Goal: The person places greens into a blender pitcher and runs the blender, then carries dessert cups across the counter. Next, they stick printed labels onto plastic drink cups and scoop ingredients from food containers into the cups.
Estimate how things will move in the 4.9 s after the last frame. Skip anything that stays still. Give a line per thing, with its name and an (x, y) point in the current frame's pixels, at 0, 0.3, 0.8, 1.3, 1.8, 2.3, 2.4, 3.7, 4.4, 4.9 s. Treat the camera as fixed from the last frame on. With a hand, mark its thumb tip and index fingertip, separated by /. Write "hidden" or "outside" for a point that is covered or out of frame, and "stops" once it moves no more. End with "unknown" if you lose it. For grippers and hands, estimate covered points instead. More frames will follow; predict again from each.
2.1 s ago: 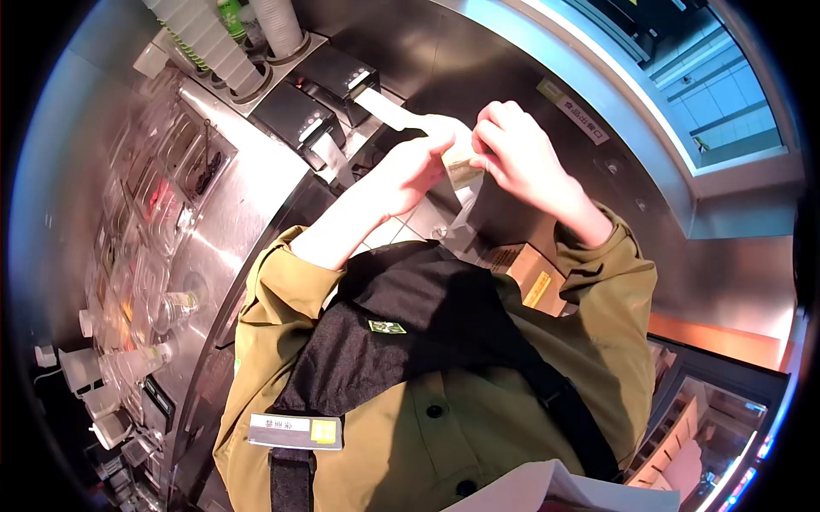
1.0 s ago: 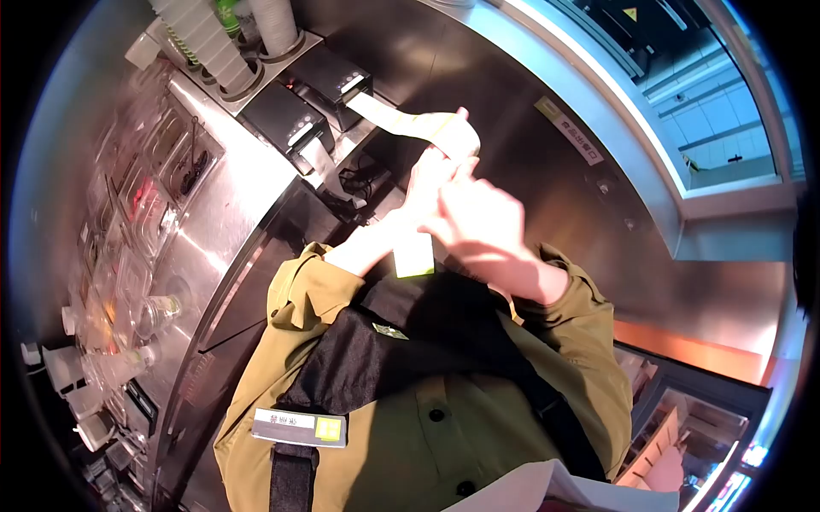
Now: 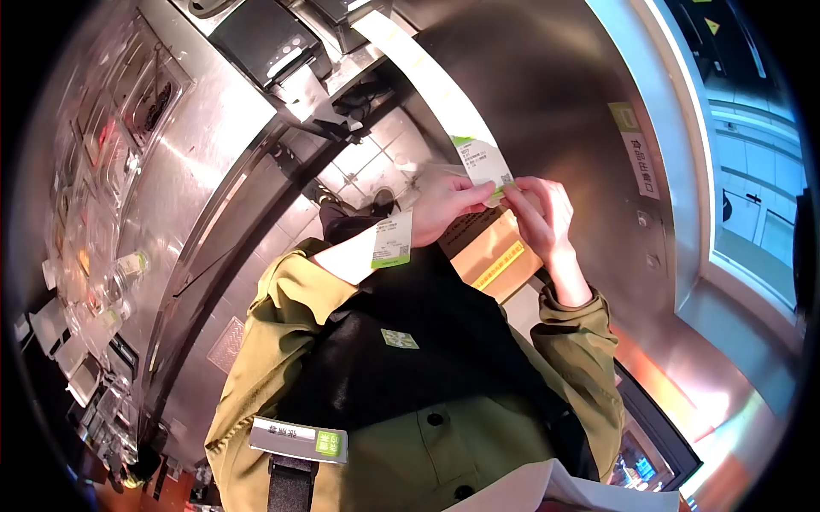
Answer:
long strip of printed labels: (442, 96) (437, 95) (455, 103) (435, 99) (418, 68) (340, 50) stops
white and green order label: (392, 241) (398, 230) (461, 186) (423, 220) (367, 176) (158, 126) (120, 122) hidden (108, 311) (167, 330)
white and green order label: (486, 170) (489, 172) (474, 270) (364, 271) (343, 259) (235, 225) hidden hidden (132, 332) (198, 367)
white and green order label: hidden hidden hidden (485, 146) (463, 115) (568, 21) outside outside (44, 154) hidden
tall frosted plastic cup: hidden hidden hidden hidden hidden hidden hidden hidden (60, 159) (128, 162)
left hand: (489, 183)/(500, 190) (492, 182)/(501, 194) (504, 139)/(502, 158) (490, 168)/(482, 182) (446, 123)/(464, 119) (344, 99)/(351, 126) (173, 44)/(185, 45) unknown
right hand: (510, 198)/(512, 188) (513, 204)/(518, 198) (487, 237)/(494, 228) (489, 120)/(497, 102) (481, 132)/(480, 119) (633, 16)/(632, 9) outside outside unknown

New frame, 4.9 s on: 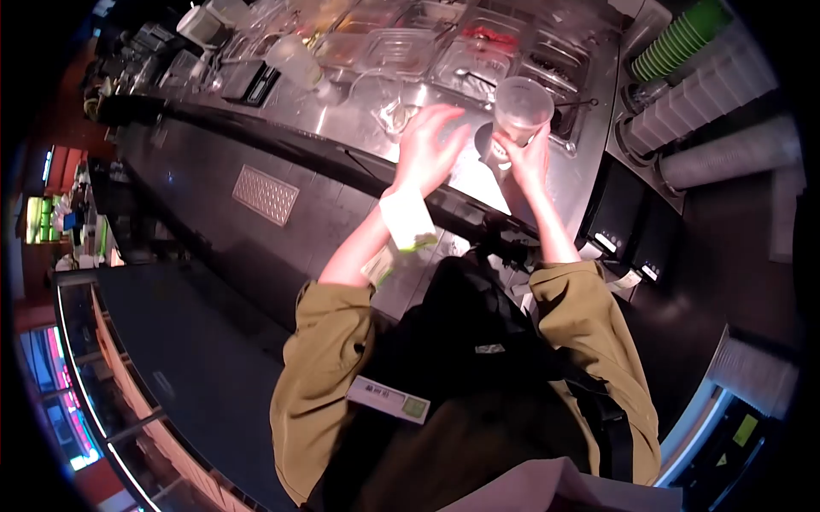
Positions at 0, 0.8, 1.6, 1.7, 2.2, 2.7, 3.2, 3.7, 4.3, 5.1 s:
white and green order label: (409, 220) (613, 290) (632, 300) (620, 292) (609, 267) (640, 228) hidden hidden outside (604, 193)
white and green order label: (379, 265) hidden (555, 288) (547, 281) (546, 277) (610, 300) (666, 277) (668, 226) (689, 147) (688, 172)
clear plastic cup: hidden hidden hidden hidden hidden hidden hidden (655, 91) (654, 26) (685, 144)
left hand: (464, 131)/(459, 114) (665, 258)/(678, 253) (667, 287)/(665, 285) (662, 273)/(659, 271) (661, 258)/(660, 263) (691, 193)/(690, 191) (677, 79)/(671, 62) (682, 80)/(680, 80) (644, 0)/(638, 7) (693, 154)/(664, 91)
right hand: (494, 135)/(543, 109) (617, 293)/(614, 290) (641, 294)/(639, 303) (638, 288)/(643, 294) (652, 302)/(652, 299) (618, 303)/(619, 299) (669, 284)/(670, 284) (672, 231)/(674, 234) (696, 160)/(690, 155) (704, 189)/(705, 145)

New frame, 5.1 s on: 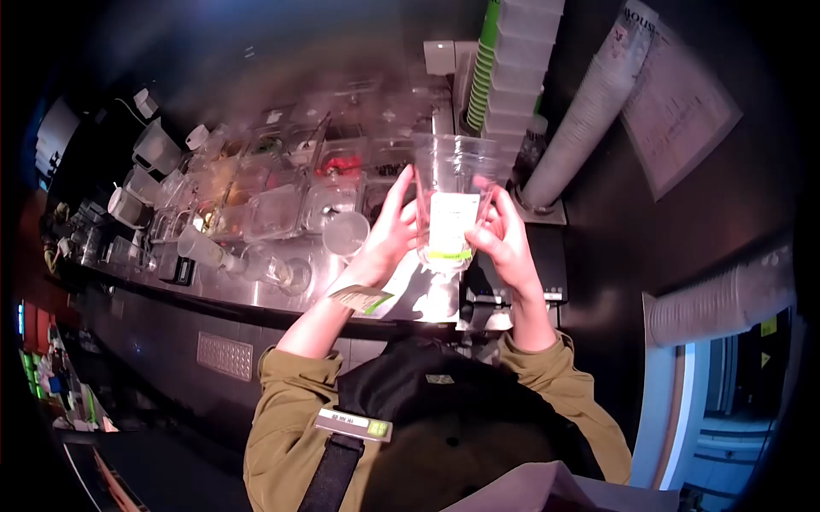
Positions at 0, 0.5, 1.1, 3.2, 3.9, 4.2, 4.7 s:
white and green order label: (361, 300) (398, 311) (414, 267) (383, 335) (398, 395) (425, 358) (422, 375)
white and green order label: (451, 227) (481, 256) (475, 222) hidden hidden hidden hidden
clear plastic cup: (451, 198) (485, 231) (477, 200) (435, 239) (435, 239) (435, 239) hidden
frosted cup with black calligraphy: hidden hidden hidden hidden (421, 298) (415, 290) (403, 297)
left hand: (418, 222)/(406, 173) (451, 289)/(446, 240) (465, 226)/(467, 203) (427, 310)/(422, 292) (460, 376)/(397, 248) (467, 352)/(358, 254) (446, 363)/(351, 230)
right hand: (469, 231)/(477, 181) (513, 183)/(513, 180) (515, 173)/(497, 164) unknown

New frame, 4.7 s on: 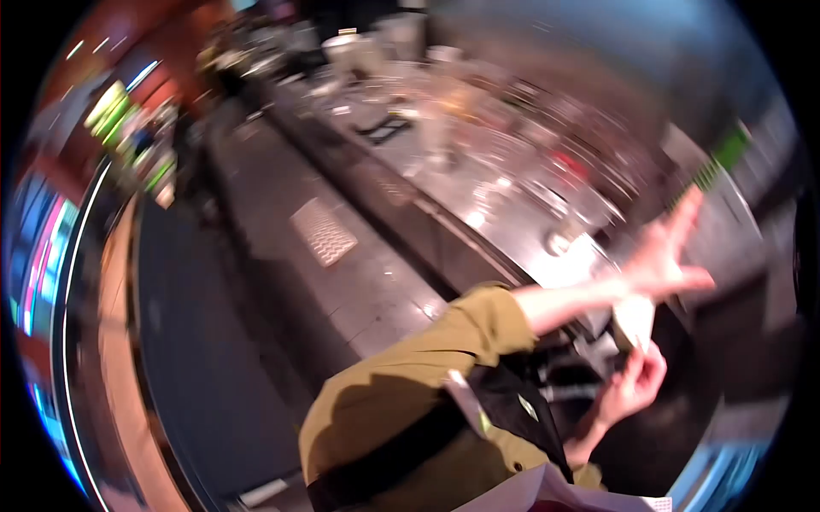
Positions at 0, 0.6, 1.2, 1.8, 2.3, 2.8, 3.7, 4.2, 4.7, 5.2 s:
long strip of printed labels: (603, 389) (603, 389) (603, 389) (603, 389) (603, 389) (603, 389) (603, 389) (603, 389) (603, 389) (621, 386)
white and green order label: (634, 320) (693, 326) (691, 362) (665, 354) (668, 333) (666, 328) (652, 287) (633, 286) (612, 348) hidden
frosted cup with black calligraphy: (705, 237) (679, 279) (687, 285) (669, 293) (652, 282) (650, 288) (638, 264) (640, 268) (636, 329) (606, 276)
left hand: (705, 288)/(692, 189) (663, 250)/(672, 272) (666, 263)/(682, 291) (651, 284)/(656, 290) (624, 253)/(649, 286) (639, 285)/(637, 257) (617, 288)/(616, 268) (606, 287)/(612, 261) (612, 333)/(614, 323) (593, 301)/(586, 259)
right hand: (639, 350)/(638, 355) (712, 320)/(718, 317) (707, 338)/(713, 325) (681, 339)/(688, 323) (682, 318)/(699, 302) (677, 313)/(693, 305) (658, 309)/(662, 303) (647, 305)/(665, 304) (595, 363)/(624, 355) (617, 397)/(621, 394)

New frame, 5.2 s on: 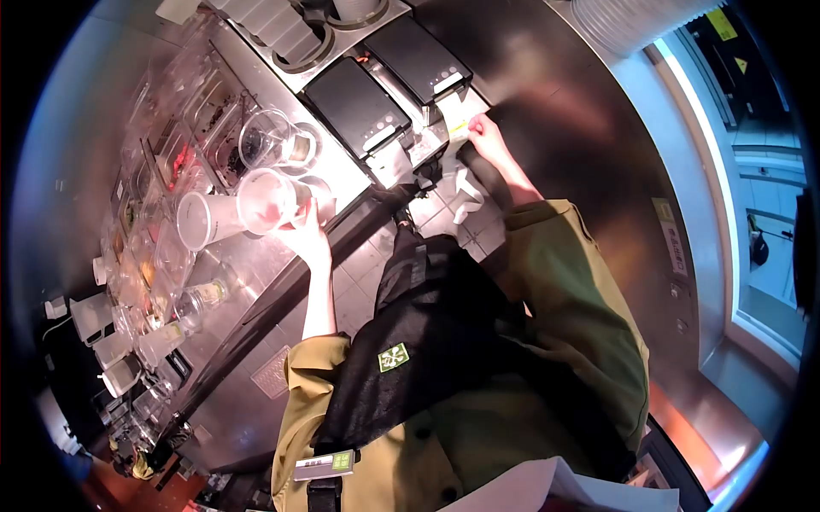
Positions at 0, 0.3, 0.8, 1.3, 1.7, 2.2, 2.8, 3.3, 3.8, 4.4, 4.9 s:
long strip of printed labels: (457, 124) (487, 157) (486, 164) (495, 121) (431, 3) hidden hidden hidden hidden (452, 122) (481, 154)
white and green order label: hidden (511, 207) (504, 201) (525, 140) outside outside (379, 7) (461, 34) (356, 86) (364, 102) (367, 108)
tall frosted plastic cup: hidden hidden hidden hidden hidden hidden outside (237, 2) (324, 97) (336, 95) (334, 85)
left hand: (314, 202)/(261, 209) (357, 230)/(325, 215) (318, 122)/(290, 89) outside outside outside unknown
right hand: (470, 133)/(468, 126) (516, 184)/(510, 173) (515, 184)/(508, 170) (544, 137)/(546, 134) outside outside outside outside (374, 65)/outside (472, 132)/(481, 109) (506, 161)/(498, 148)

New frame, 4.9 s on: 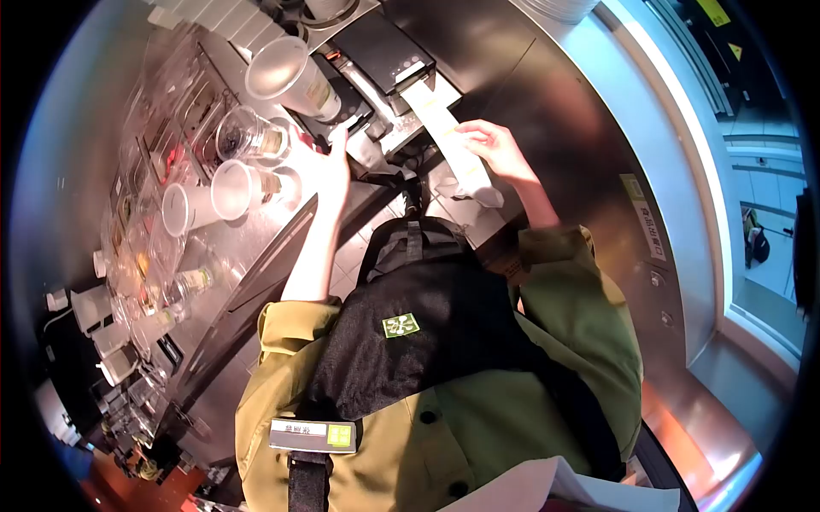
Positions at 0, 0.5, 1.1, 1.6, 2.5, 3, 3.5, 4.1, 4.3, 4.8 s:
long strip of printed labels: (451, 141) (440, 121) (427, 112) (427, 112) (427, 112) hidden hidden hidden hidden hidden
white and green order label: (323, 100) (323, 100) hidden hidden hidden (195, 450) hidden hidden hidden hidden
frosted cup with black calligraphy: (246, 189) (246, 189) (244, 188) (241, 192) (226, 481) (207, 474) (173, 444) (158, 444) (153, 438) (133, 418)
tall frosted plastic cup: (293, 79) (293, 79) (302, 70) (428, 153) (212, 443) (203, 448) (164, 417) (155, 424) (153, 418) (131, 393)
clear shaker cup: hidden hidden hidden hidden (149, 381) (149, 381) (139, 386) (130, 384) stops
left hand: (342, 129)/(292, 126) (331, 210)/(317, 197) (287, 222)/(258, 225) (279, 187)/(227, 209) (248, 483)/(232, 454) (228, 475)/(217, 455) (200, 465)/(193, 448) (175, 455)/(169, 438) (169, 448)/(163, 431) (146, 425)/(140, 405)
right hand: (465, 144)/(457, 131) (451, 137)/(448, 125) (303, 118)/(332, 56) (435, 175)/(437, 150) (233, 452)/(217, 433) (198, 443)/(193, 443) (136, 402)/(123, 394) (133, 396)/(116, 384) (135, 422)/(133, 405) (140, 403)/(127, 380)

